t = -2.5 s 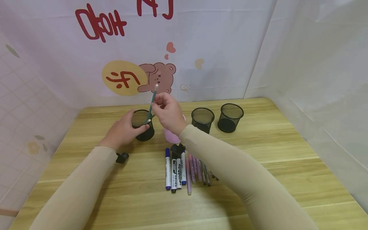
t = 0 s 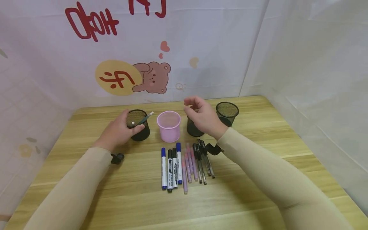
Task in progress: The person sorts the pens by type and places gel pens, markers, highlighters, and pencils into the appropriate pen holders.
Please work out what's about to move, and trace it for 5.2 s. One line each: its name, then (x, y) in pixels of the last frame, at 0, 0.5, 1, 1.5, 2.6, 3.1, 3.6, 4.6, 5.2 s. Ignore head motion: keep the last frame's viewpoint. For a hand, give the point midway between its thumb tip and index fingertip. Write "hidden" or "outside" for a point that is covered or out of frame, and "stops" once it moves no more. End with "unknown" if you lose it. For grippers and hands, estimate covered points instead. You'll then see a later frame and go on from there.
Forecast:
left hand: (138, 118) (137, 117) (134, 116) (133, 117) (168, 132) (175, 128) (171, 122) (169, 118) (169, 118)
right hand: (184, 105) (198, 109) (205, 116) (207, 117) (207, 129) (206, 145) (206, 151) (208, 153) (212, 153)

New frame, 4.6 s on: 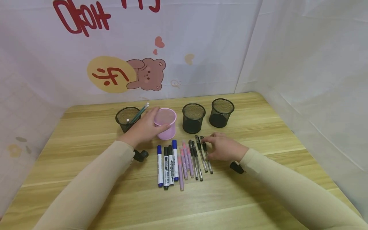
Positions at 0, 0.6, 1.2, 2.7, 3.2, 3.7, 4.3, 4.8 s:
black gel pen: (206, 155) (211, 154) (212, 152) (210, 145) (204, 138) (195, 130) (187, 119) (179, 109)
right hand: (204, 150) (208, 150) (208, 148) (208, 144) (202, 136) (196, 129) (187, 119) (179, 109)

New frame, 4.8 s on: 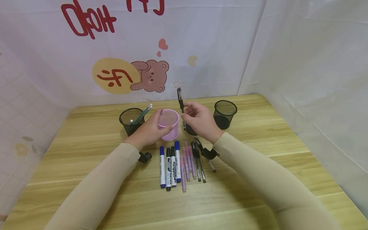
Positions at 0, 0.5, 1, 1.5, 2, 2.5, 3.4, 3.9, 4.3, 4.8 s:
black gel pen: (182, 110) (176, 104) (171, 106) (168, 111) (168, 116) (170, 120) (172, 122) stops
right hand: (182, 110) (175, 104) (171, 107) (168, 111) (167, 115) (167, 116) (177, 116) (190, 135) (199, 144) (201, 148)

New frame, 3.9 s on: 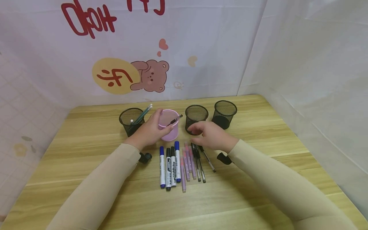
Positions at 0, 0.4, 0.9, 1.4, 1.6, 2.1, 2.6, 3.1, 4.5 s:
black gel pen: (206, 156) (206, 156) (206, 156) (205, 155) (205, 155) (205, 154) (206, 154) (205, 152) (200, 143)
right hand: (190, 135) (199, 144) (201, 148) (202, 149) (201, 150) (202, 149) (203, 149) (202, 148) (199, 141)

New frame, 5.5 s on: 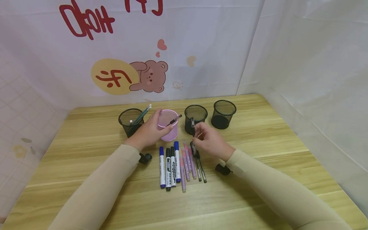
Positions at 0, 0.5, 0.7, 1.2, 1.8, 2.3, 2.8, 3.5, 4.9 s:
black gel pen: (194, 136) (191, 132) (189, 130) (186, 123) (183, 114) (180, 110) (176, 115) (173, 121) (172, 122)
right hand: (194, 137) (192, 133) (190, 131) (186, 125) (183, 116) (180, 111) (177, 115) (176, 117) (186, 123)

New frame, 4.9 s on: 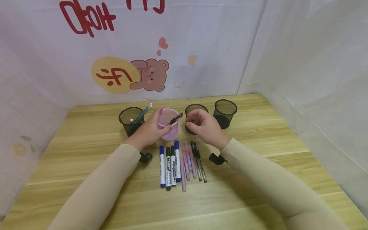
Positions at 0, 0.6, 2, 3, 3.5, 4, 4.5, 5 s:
black gel pen: (200, 162) (200, 162) (201, 162) (204, 163) (207, 160) (205, 156) (203, 154) (201, 152)
right hand: (187, 122) (193, 134) (196, 152) (198, 153) (201, 153) (200, 151) (197, 148) (196, 146)

